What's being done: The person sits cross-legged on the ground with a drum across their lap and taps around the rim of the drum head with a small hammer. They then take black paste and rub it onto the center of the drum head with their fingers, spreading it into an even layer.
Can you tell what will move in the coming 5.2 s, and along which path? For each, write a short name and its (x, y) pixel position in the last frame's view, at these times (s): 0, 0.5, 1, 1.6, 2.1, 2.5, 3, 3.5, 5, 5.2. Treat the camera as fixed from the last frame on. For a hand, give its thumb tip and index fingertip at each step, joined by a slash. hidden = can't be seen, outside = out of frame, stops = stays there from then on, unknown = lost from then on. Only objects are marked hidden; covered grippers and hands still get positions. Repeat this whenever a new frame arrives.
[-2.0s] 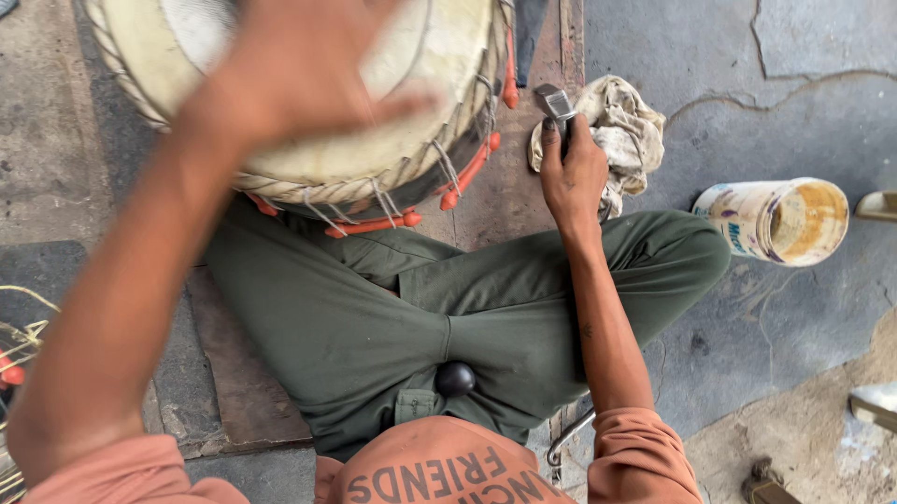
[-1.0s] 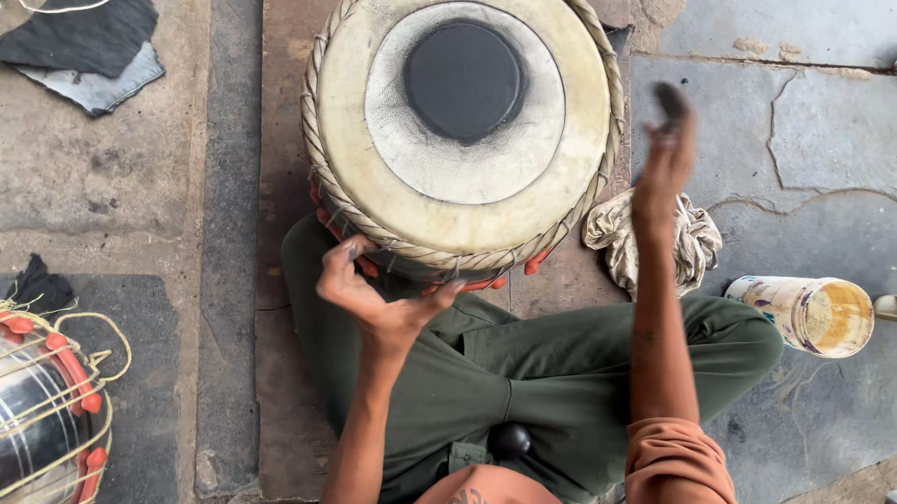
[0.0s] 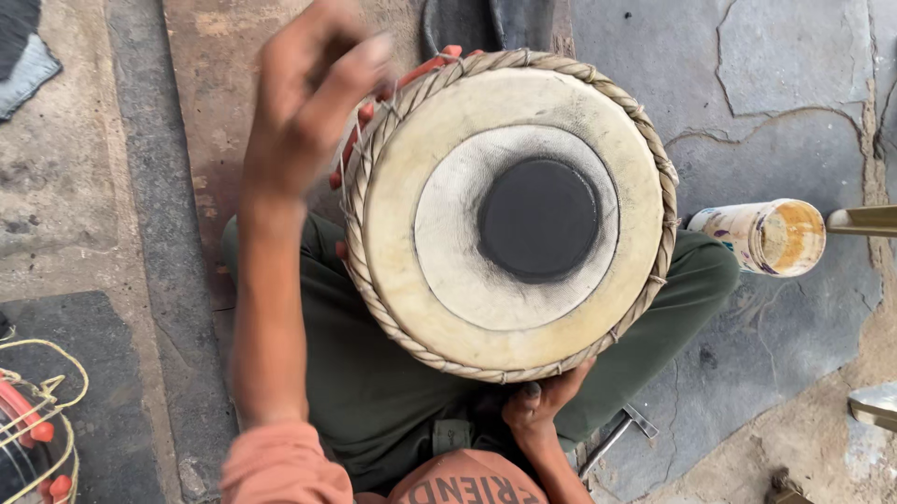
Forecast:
laced drum with black center: (510, 217) (493, 261) (493, 251) (496, 248) (496, 246) (496, 247) (497, 234) (517, 198) (534, 192) (532, 190)
round black polishing stone: (489, 405) (489, 405) (489, 405) (489, 405) (489, 405) (489, 405) (489, 405) (489, 405) (628, 449) (611, 312)
left hand: (376, 53)/(368, 75) (429, 193)/(444, 120) (446, 196)/(456, 103) (429, 190)/(442, 108) (433, 186)/(447, 103) (433, 189)/(448, 102) (452, 167)/(459, 80) unknown
right hand: (529, 394)/(578, 346) (543, 418)/(550, 382) (610, 398)/(598, 385) (577, 453)/(568, 382) (557, 417)/(559, 363) (604, 423)/(628, 354) (672, 161)/(600, 108) (731, 158)/(689, 158) (688, 95)/(631, 55) (693, 92)/(635, 52)

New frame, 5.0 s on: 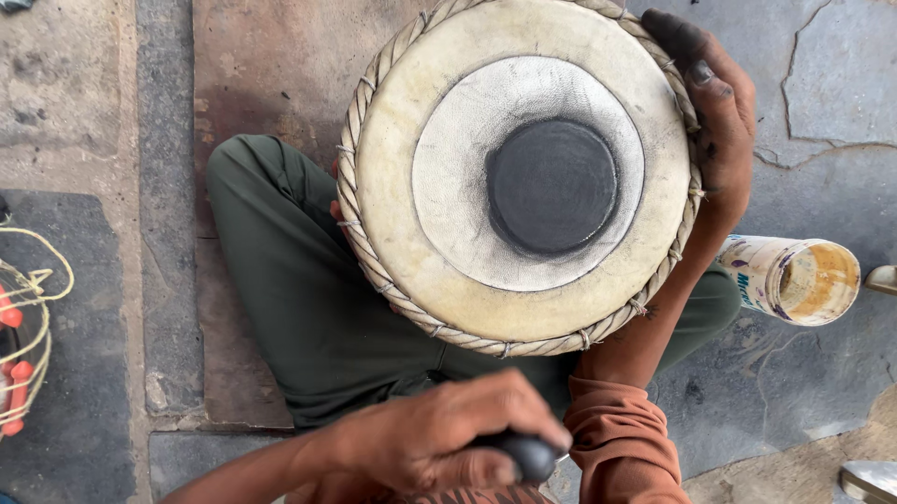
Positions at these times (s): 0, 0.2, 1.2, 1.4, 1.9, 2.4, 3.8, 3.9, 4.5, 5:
round black polishing stone: (519, 458) (530, 301) (625, 157) (628, 183) hidden hidden hidden hidden hidden hidden
left hand: (503, 448)/(548, 423) (488, 290)/(552, 261) (646, 164)/(643, 140) (645, 200)/(636, 180) (620, 166)/(579, 156) (615, 256)/(580, 243) (604, 148)/(572, 133) (606, 155)/(573, 141) (594, 122)/(560, 108) (617, 226)/(588, 213)
right hand: (707, 86)/(658, 33) (713, 83)/(662, 30) (717, 77)/(674, 37) (718, 79)/(679, 35) (713, 78)/(674, 39) (714, 82)/(674, 49) (711, 77)/(686, 52) (710, 78)/(687, 51) (710, 80)/(691, 59) (707, 89)/(695, 72)

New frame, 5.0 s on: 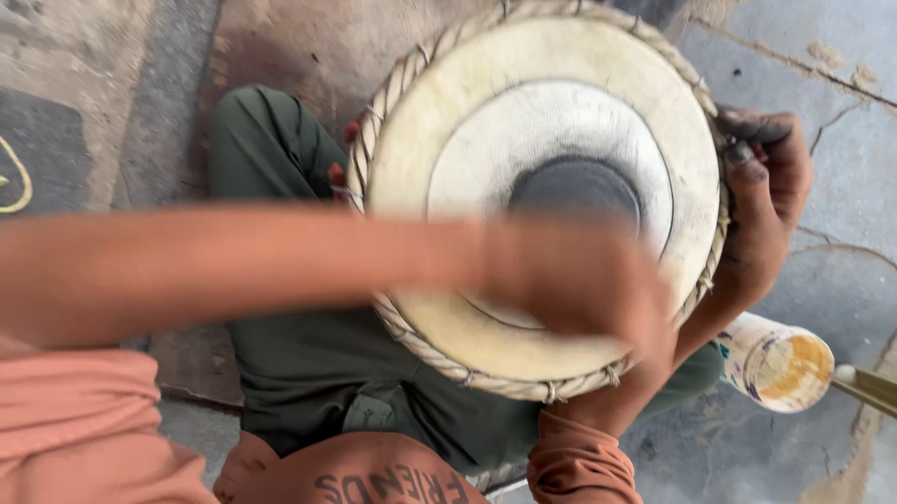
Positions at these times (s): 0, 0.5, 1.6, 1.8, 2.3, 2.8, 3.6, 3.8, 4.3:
laced drum with black center: (538, 200) (538, 193) (533, 180) (531, 190) (515, 197) (522, 186) (524, 179) (527, 186) (519, 187)
round black polishing stone: hidden hidden hidden hidden (688, 33) (663, 21) (625, 2) (643, 16) (688, 50)
left hand: (629, 276)/(606, 256) (628, 220)/(605, 199) (678, 170)/(662, 146) (698, 280)/(687, 256) (672, 146)/(656, 122) (595, 297)/(577, 279) (637, 103)/(639, 97) (641, 262)/(688, 290) (695, 155)/(726, 157)
right hand: (743, 159)/(734, 139) (732, 156)/(732, 139) (758, 154)/(753, 146) (753, 146)/(748, 146) (743, 178)/(743, 165) (734, 187)/(738, 171) (740, 198)/(741, 180) (746, 170)/(749, 119) (768, 136)/(720, 52)

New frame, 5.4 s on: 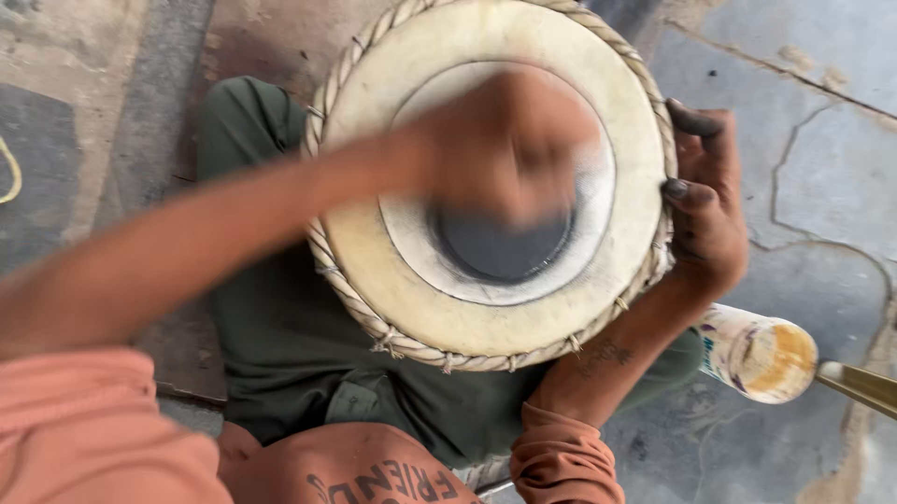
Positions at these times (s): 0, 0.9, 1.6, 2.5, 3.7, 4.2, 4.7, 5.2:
laced drum with black center: (491, 179) (505, 180) (514, 172) (515, 169) (502, 159) (488, 138) (488, 138) (488, 147)
round black polishing stone: hidden hidden hidden hidden hidden (416, 244) (401, 253) (620, 276)
left hand: (561, 278)/(536, 263) (523, 215)/(499, 206) (535, 138)/(511, 129) (604, 249)/(585, 236) (562, 305)/(544, 306) (338, 261)/(325, 216) (213, 384)/(271, 265) (411, 342)/(381, 245)
right hand: (676, 189)/(677, 124) (686, 200)/(698, 127) (693, 202)/(709, 128) (694, 208)/(711, 131) (683, 193)/(721, 123) (399, 269)/(426, 184) (352, 243)/(415, 147) (704, 234)/(733, 189)

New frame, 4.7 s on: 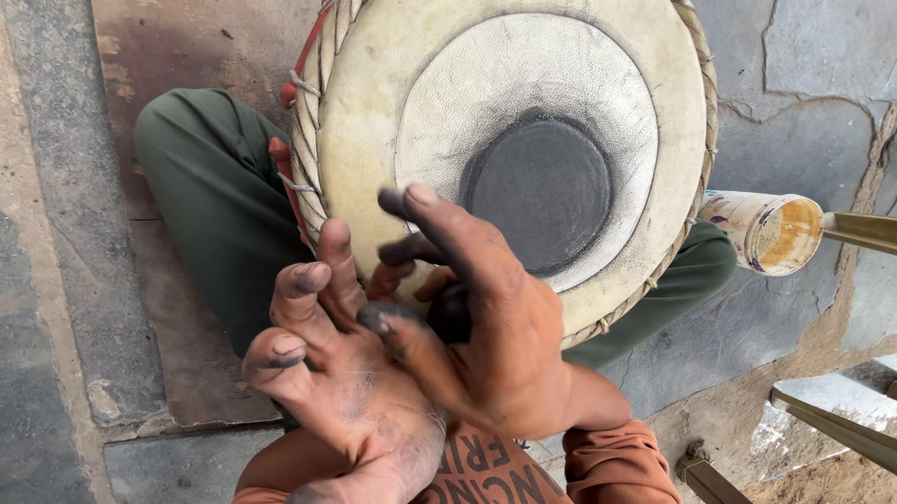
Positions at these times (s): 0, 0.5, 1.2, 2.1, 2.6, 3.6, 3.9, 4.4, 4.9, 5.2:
laced drum with black center: (505, 147) (506, 157) (514, 155) (514, 155) (514, 155) (501, 152) (495, 159) (502, 157) (497, 152) (524, 144)
round black polishing stone: (451, 312) (664, 250) (656, 265) (652, 266) (648, 269) (638, 270) (633, 263) (640, 249) (652, 195) (543, 279)
left hand: outside/(310, 353) (467, 368)/(408, 283) (496, 358)/(455, 255) (523, 376)/(571, 232) (535, 336)/(566, 211) (596, 254)/(669, 160) (587, 256)/(657, 167) (534, 293)/(597, 196) (435, 354)/(485, 313) (481, 344)/(456, 313)
right hand: (388, 306)/(439, 197) (758, 200)/(775, 134) (858, 240)/(788, 167) (841, 252)/(779, 187) (835, 252)/(774, 193) (826, 231)/(755, 206) (807, 234)/(747, 210) (797, 230)/(759, 204) (798, 117)/(760, 102) (638, 139)/(587, 82)

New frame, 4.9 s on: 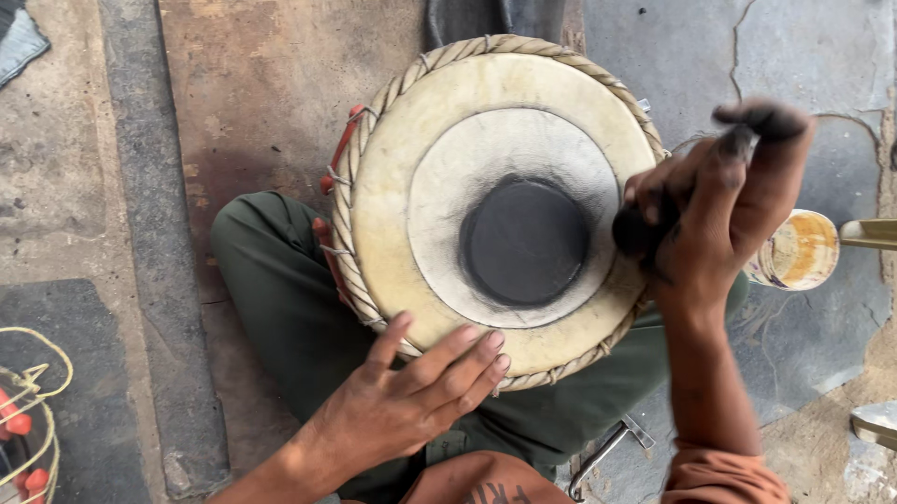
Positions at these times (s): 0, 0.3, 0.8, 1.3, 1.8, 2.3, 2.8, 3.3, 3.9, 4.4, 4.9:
laced drum with black center: (498, 213) (520, 203) (517, 200) (485, 203) (491, 205) (502, 239) (489, 262) (492, 263) (478, 267) (486, 248) (488, 236)
round black polishing stone: (638, 231) (538, 309) (688, 91) (565, 277) (474, 413) (474, 413) hidden hidden hidden hidden hidden
dark folded sheet holding black paste: (495, 18) (495, 18) (495, 18) (495, 18) (495, 18) (495, 18) (495, 18) (495, 18) (504, 24) (512, 41) (512, 41)
left hand: (468, 397)/(505, 350) (511, 384)/(479, 352) (493, 384)/(448, 324) (423, 377)/(397, 296) (431, 130)/(458, 33) (447, 209)/(453, 72) (434, 245)/(438, 95) (424, 238)/(438, 95) (378, 300)/(386, 151) (392, 260)/(413, 119) (401, 246)/(420, 110)
right hand: (736, 155)/(708, 146) (582, 194)/(549, 155) (798, 33)/(727, 49) (514, 439)/(501, 416) (498, 411)/(507, 332) (550, 411)/(552, 373) (540, 467)/(543, 418) (710, 259)/(737, 193) (525, 60)/(550, 47) (583, 54)/(575, 14) (536, 51)/(532, 42)

